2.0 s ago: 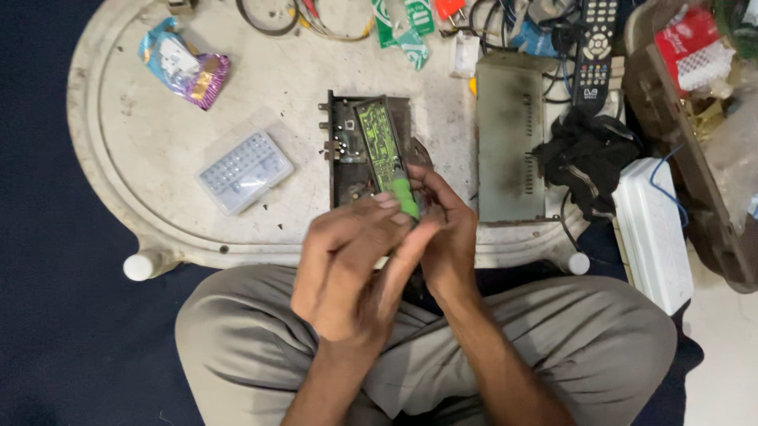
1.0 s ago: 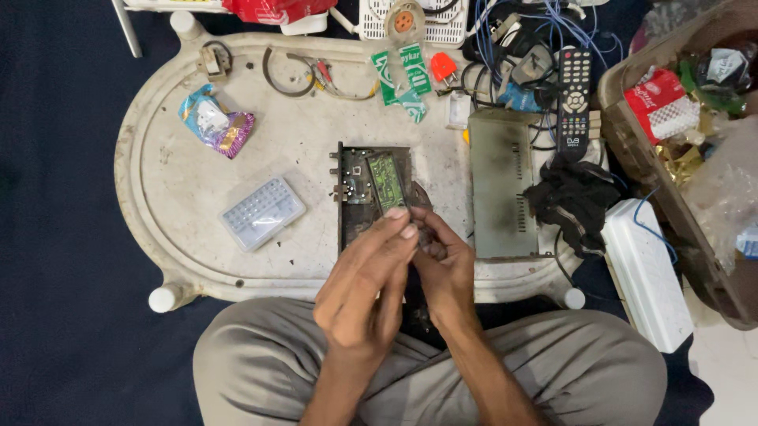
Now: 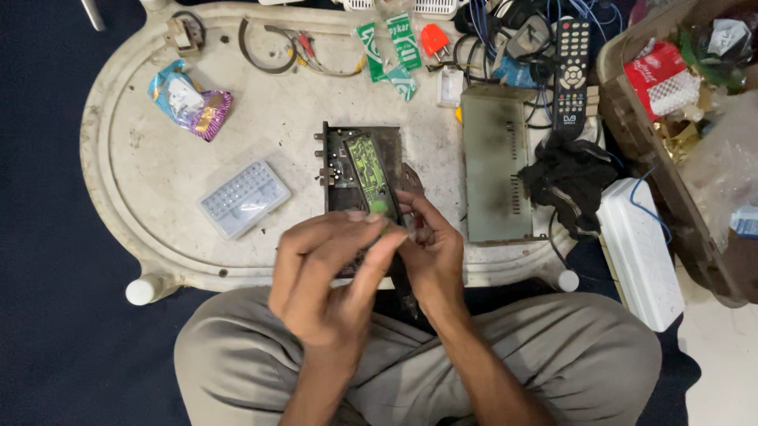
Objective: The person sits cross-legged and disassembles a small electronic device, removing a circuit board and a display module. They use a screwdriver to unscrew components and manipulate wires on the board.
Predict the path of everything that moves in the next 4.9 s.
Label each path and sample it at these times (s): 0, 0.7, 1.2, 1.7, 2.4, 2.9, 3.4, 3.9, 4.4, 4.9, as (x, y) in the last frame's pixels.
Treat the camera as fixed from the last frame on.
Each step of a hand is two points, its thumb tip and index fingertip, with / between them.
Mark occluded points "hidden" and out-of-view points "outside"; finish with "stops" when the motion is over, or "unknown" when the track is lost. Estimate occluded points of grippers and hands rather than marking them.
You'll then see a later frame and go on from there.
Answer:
green-handled screwdriver: (379, 209) (382, 211) (382, 203) (371, 201) (373, 201) (373, 198) (369, 198) (354, 205) (338, 212) (323, 219)
left hand: (402, 237)/(365, 222) (407, 236)/(374, 220) (397, 229)/(380, 214) (374, 222)/(348, 199) (373, 221)/(348, 206) (379, 227)/(360, 210) (374, 228)/(362, 207) (379, 236)/(368, 215) (371, 233)/(357, 216) (318, 235)/(291, 227)

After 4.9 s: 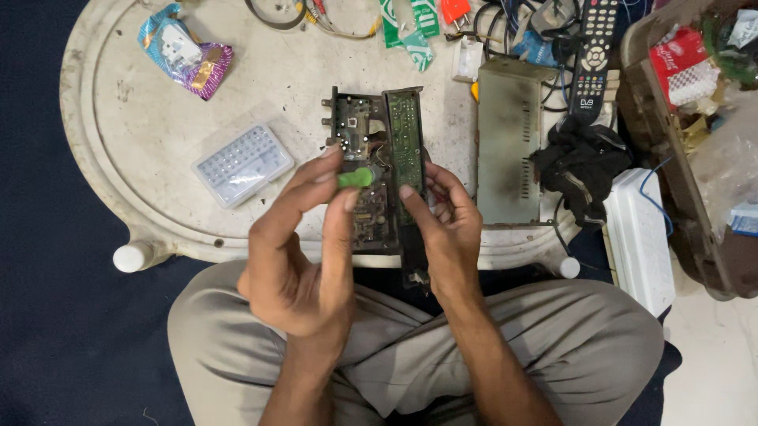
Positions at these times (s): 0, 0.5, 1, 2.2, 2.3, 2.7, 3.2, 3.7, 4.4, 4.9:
green-handled screwdriver: (356, 179) (343, 186) (359, 187) (257, 197) (260, 197) (280, 198) (330, 171) (318, 177) (359, 186) (382, 190)
black front panel with green circuit board: (410, 187) (410, 185) (409, 183) (408, 186) (407, 189) (403, 190) (390, 190) (388, 194) (403, 184) (414, 186)
left hand: (349, 197)/(322, 185) (318, 182)/(288, 161) (314, 163)/(321, 150) (276, 203)/(253, 208) (279, 209)/(259, 210) (288, 203)/(283, 211) (368, 148)/(362, 133) (360, 151)/(345, 141) (398, 165)/(387, 149) (416, 171)/(404, 155)
right hand: (407, 192)/(419, 166) (421, 187)/(421, 166) (403, 194)/(416, 162) (401, 195)/(415, 165) (400, 197)/(414, 167) (397, 199)/(412, 167) (385, 206)/(403, 165) (384, 213)/(397, 171) (404, 191)/(413, 177) (423, 177)/(430, 152)

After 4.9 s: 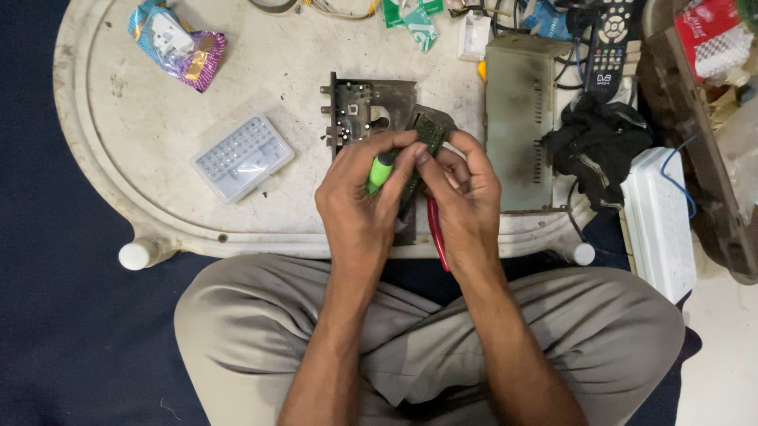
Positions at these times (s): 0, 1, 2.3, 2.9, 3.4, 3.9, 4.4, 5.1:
green-handled screwdriver: (379, 175) (389, 175) (392, 177) (423, 192) (409, 185) (390, 175) (398, 172) (401, 168)
black front panel with green circuit board: (415, 168) (420, 156) (419, 159) (424, 154) (420, 156) (417, 158) (415, 159) (422, 162)
left hand: (416, 153)/(402, 136) (432, 150)/(393, 121) (419, 151)/(407, 136) (430, 181)/(436, 139) (432, 160)/(423, 134) (423, 150)/(407, 135) (422, 152)/(406, 137) (427, 156)/(408, 134)
right hand: (425, 157)/(431, 130) (420, 168)/(437, 130) (414, 172)/(430, 133) (425, 163)/(441, 134) (418, 171)/(439, 136) (415, 171)/(432, 135) (413, 172)/(430, 135) (420, 168)/(431, 135)

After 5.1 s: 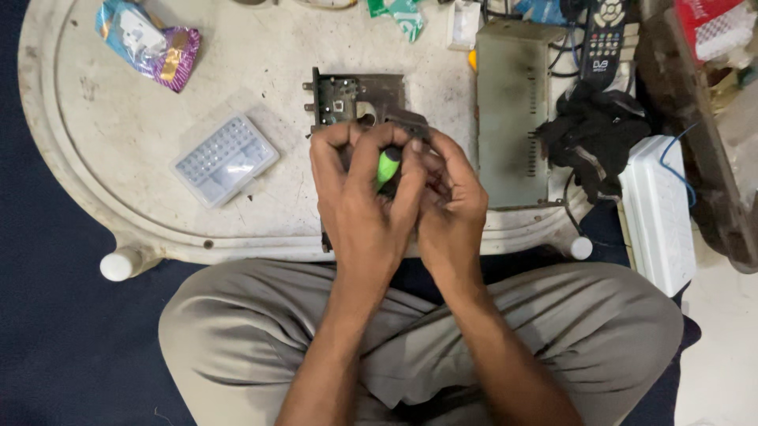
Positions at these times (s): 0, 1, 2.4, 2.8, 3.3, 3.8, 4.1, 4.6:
green-handled screwdriver: (387, 168) (341, 182) (354, 170) (353, 168) (345, 169) (349, 177) (369, 174) (358, 170)
black front panel with green circuit board: (410, 160) (388, 195) (384, 172) (383, 172) (384, 176) (394, 189) (399, 196) (399, 206)
open set-top box chassis: (362, 157) (386, 161) (393, 155) stops
left hand: (414, 154)/(393, 132) (384, 148)/(358, 152) (389, 150)/(362, 138) (387, 145)/(368, 133) (383, 142)/(366, 137) (384, 146)/(366, 142) (392, 145)/(369, 136) (381, 140)/(365, 132)
right hand: (409, 166)/(420, 130) (393, 188)/(398, 123) (394, 176)/(400, 114) (393, 174)/(403, 111) (396, 176)/(402, 110) (395, 171)/(404, 112) (398, 176)/(407, 115) (395, 173)/(400, 129)

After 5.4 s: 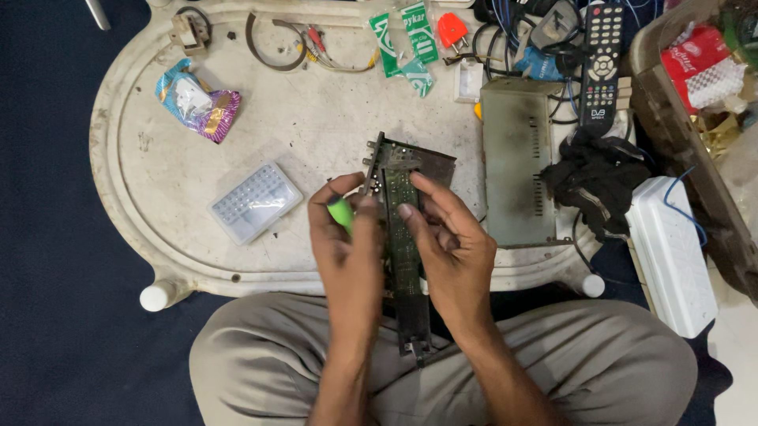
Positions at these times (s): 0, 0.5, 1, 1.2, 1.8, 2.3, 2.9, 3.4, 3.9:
green-handled screwdriver: (341, 214) (329, 267) (359, 276) (345, 268) (336, 250) (330, 248) (325, 249) (318, 238) (318, 234)
left hand: (367, 200)/(357, 179) (329, 264)/(334, 221) (389, 257)/(379, 234) (381, 254)/(362, 241) (366, 242)/(335, 231) (362, 240)/(329, 230) (353, 241)/(322, 230) (339, 232)/(320, 225) (329, 227)/(317, 221)
right hand: (408, 216)/(417, 178) (408, 215)/(419, 180) (413, 215)/(424, 179) (413, 215)/(424, 179) (411, 217)/(426, 187) (412, 218)/(426, 188) (414, 216)/(428, 187) (411, 219)/(419, 187) (417, 219)/(418, 196)

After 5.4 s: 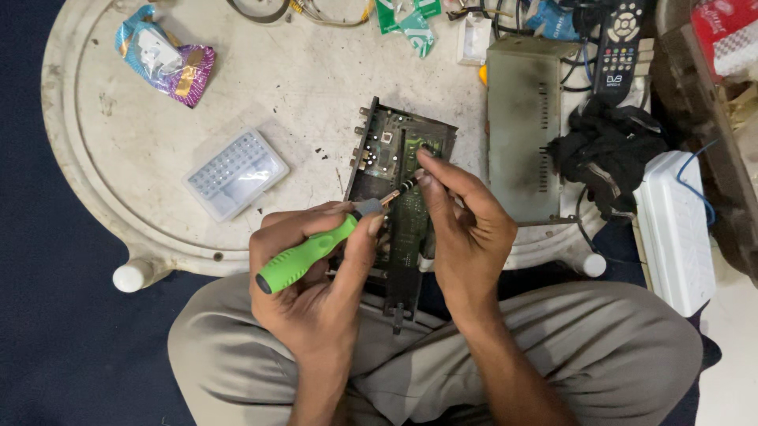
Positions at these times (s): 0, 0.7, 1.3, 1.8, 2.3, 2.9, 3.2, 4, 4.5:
green-handled screwdriver: (332, 239) (323, 231) (318, 234) (320, 233) (322, 233) (318, 229) (317, 229) (325, 235) (329, 240)
left hand: (370, 226)/(330, 216) (362, 225)/(322, 211) (354, 225)/(315, 214) (357, 224)/(317, 216) (360, 224)/(318, 211) (353, 217)/(314, 211) (350, 215)/(314, 211) (359, 220)/(321, 216) (363, 223)/(327, 217)

